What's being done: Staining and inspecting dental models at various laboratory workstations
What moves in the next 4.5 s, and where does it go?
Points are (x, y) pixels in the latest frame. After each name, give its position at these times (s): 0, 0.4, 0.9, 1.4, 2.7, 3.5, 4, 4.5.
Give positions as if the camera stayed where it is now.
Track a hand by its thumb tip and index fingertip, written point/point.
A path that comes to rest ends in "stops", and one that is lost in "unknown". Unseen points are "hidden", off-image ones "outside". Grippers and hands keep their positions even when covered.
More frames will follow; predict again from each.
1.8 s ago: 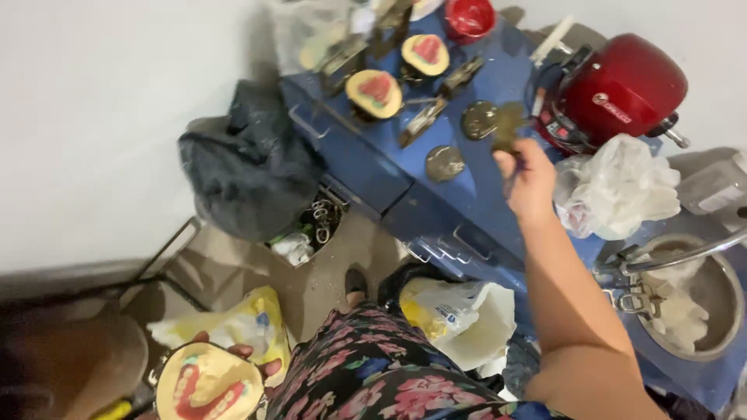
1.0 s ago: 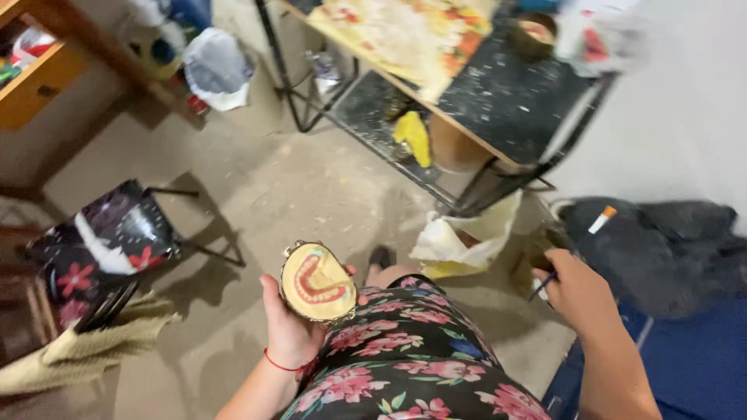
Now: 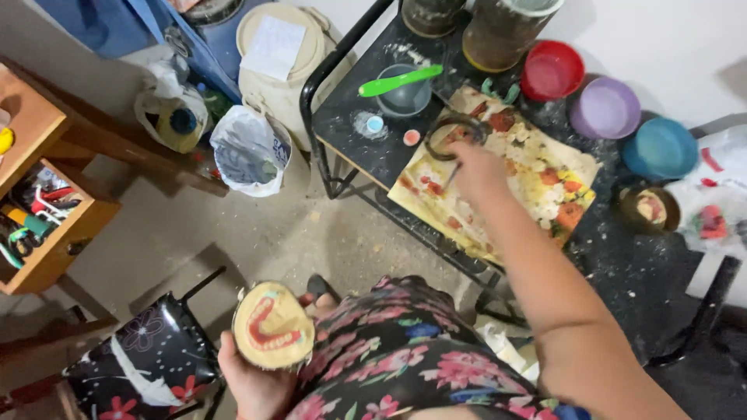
denture model in metal flask: (274, 327) (211, 250) (166, 271) outside (91, 71) (59, 46) (33, 49) (21, 44)
yellow utility knife: (5, 139) (5, 139) (5, 139) (5, 139) (165, 53) (106, 21) (74, 29) (78, 35)
left hand: (228, 337)/(278, 297) (155, 248)/(229, 216) (117, 295)/(173, 248) outside (98, 102)/(55, 46) (67, 73)/(44, 19) (35, 76)/(23, 22) (23, 69)/(15, 21)
right hand: (470, 176)/(453, 155) (540, 184)/(555, 189) (308, 131)/(302, 133) (4, 180)/outside (116, 40)/(129, 42) (79, 2)/(81, 10) (16, 62)/(78, 21) (25, 68)/(80, 22)

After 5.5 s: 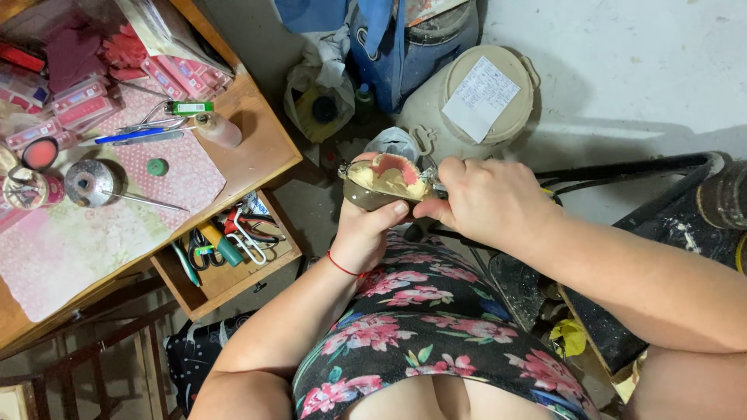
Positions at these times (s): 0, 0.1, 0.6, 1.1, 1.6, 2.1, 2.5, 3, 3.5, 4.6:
left hand: (408, 202)/(377, 153) (407, 203)/(375, 154) (409, 203)/(371, 155) (406, 202)/(367, 164) (424, 218)/(368, 151) (422, 214)/(367, 158) (415, 211)/(360, 153) (417, 212)/(365, 154) (408, 220)/(387, 155) (412, 201)/(406, 173)
right hand: (413, 212)/(461, 183) (411, 213)/(459, 184) (408, 208)/(454, 189) (410, 205)/(450, 195) (414, 215)/(464, 180) (424, 207)/(458, 193) (423, 205)/(462, 181) (421, 208)/(457, 194) (421, 246)/(468, 189) (426, 222)/(470, 183)

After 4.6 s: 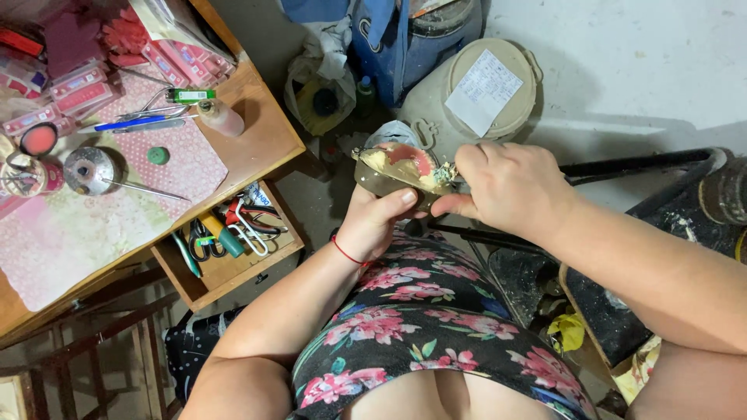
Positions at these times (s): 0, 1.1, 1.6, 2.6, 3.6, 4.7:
denture model in metal flask: (403, 173) (398, 176) (408, 197) (397, 207) (399, 213) (393, 212)
yellow utility knife: (452, 176) (472, 169) (454, 172) (433, 190) (427, 198) (418, 193)
left hand: (420, 191)/(413, 163) (417, 206)/(379, 143) (364, 186)/(411, 181) (355, 185)/(407, 178) (377, 211)/(410, 181) (360, 196)/(402, 179)
right hand: (433, 213)/(478, 174) (446, 148)/(438, 161) (430, 149)/(421, 162) (437, 188)/(451, 206) (435, 195)/(451, 220) (422, 188)/(440, 219)

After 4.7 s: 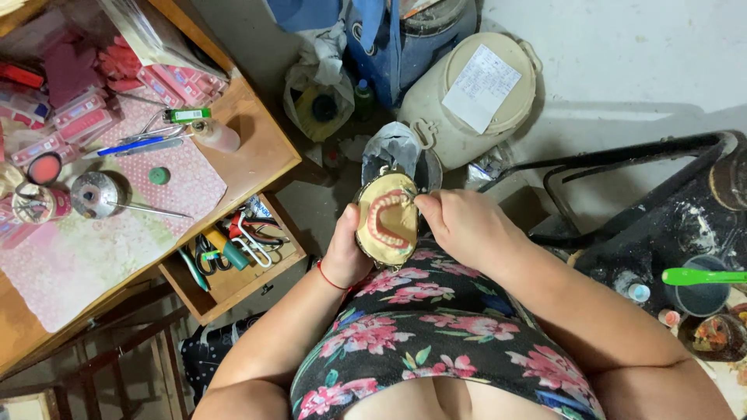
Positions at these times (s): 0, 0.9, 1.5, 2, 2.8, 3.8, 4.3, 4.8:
denture model in metal flask: (388, 219) (391, 224) (395, 234) (393, 232) (391, 220) (391, 187) stops
yellow utility knife: (411, 199) (418, 208) (422, 209) (441, 171) (443, 169) (450, 197) (422, 196) (416, 191)
left hand: (353, 205)/(396, 185) (357, 213)/(398, 190) (377, 230)/(402, 187) (351, 208)/(401, 201) (344, 193)/(407, 195) (335, 153)/(402, 158) (345, 146)/(410, 164) (350, 152)/(397, 159)
right hand: (414, 195)/(436, 224) (427, 198)/(446, 222) (425, 204)/(449, 227) (409, 186)/(430, 170) (417, 180)/(430, 159) (433, 224)/(444, 191) (401, 257)/(443, 183) (398, 237)/(442, 185)

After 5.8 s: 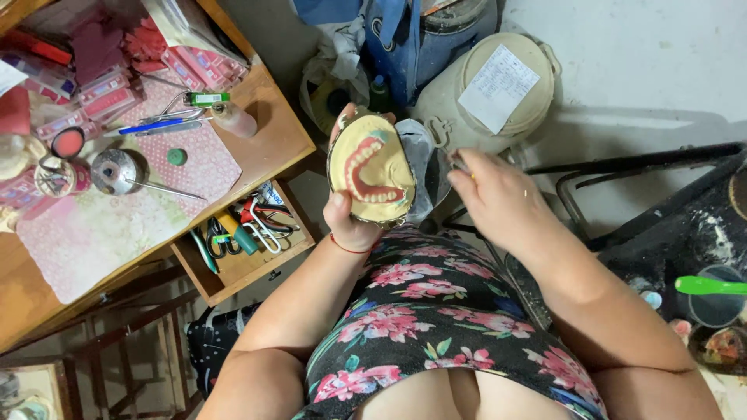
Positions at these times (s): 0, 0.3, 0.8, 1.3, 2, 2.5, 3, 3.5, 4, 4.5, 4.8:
denture model in metal flask: (371, 168) (376, 178) (375, 176) (374, 185) (373, 189) (372, 189) (387, 178) (402, 184) stops
yellow utility knife: (456, 163) (430, 201) (419, 210) (412, 208) (419, 219) (417, 215) (448, 176) (447, 194) (442, 189) (433, 182) (430, 185)
left hand: (341, 185)/(348, 114) (354, 209)/(343, 118) (368, 218)/(346, 121) (376, 234)/(348, 131) (365, 199)/(358, 105) (343, 227)/(338, 136) (325, 175)/(381, 139) (347, 158)/(409, 155) (353, 154)/(417, 150) (363, 155)/(408, 154) (364, 160)/(405, 159)
right hand: (453, 179)/(456, 168) (440, 202)/(446, 224) (430, 209)/(438, 231) (422, 210)/(427, 235) (428, 219)/(444, 236) (426, 210)/(442, 238) (455, 182)/(439, 155) (426, 231)/(451, 185) (414, 248)/(457, 176) (411, 228)/(459, 178) (413, 217)/(456, 181)

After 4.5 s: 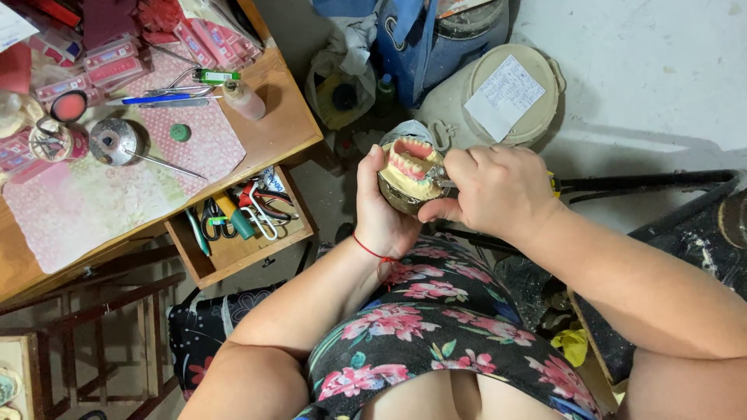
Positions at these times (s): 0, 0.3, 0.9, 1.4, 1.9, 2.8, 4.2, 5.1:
denture model in metal flask: (412, 173) (408, 175) (408, 172) (410, 167) (409, 169) (392, 143) (405, 177) (403, 184)
yellow utility knife: (442, 176) (439, 180) (439, 180) (441, 169) (442, 177) (539, 168) (510, 155) (459, 181)
left hand: (375, 144)/(419, 148) (375, 150)/(415, 153) (377, 144)/(414, 150) (376, 141)/(418, 145) (383, 147)/(404, 146) (383, 160)/(371, 103) (348, 174)/(397, 126) (360, 202)/(385, 134)
right hand: (417, 219)/(468, 175) (419, 210)/(464, 179) (421, 193)/(461, 179) (422, 200)/(466, 170) (425, 199)/(466, 178) (463, 166)/(474, 167) (491, 158)/(489, 126) (460, 188)/(472, 185)

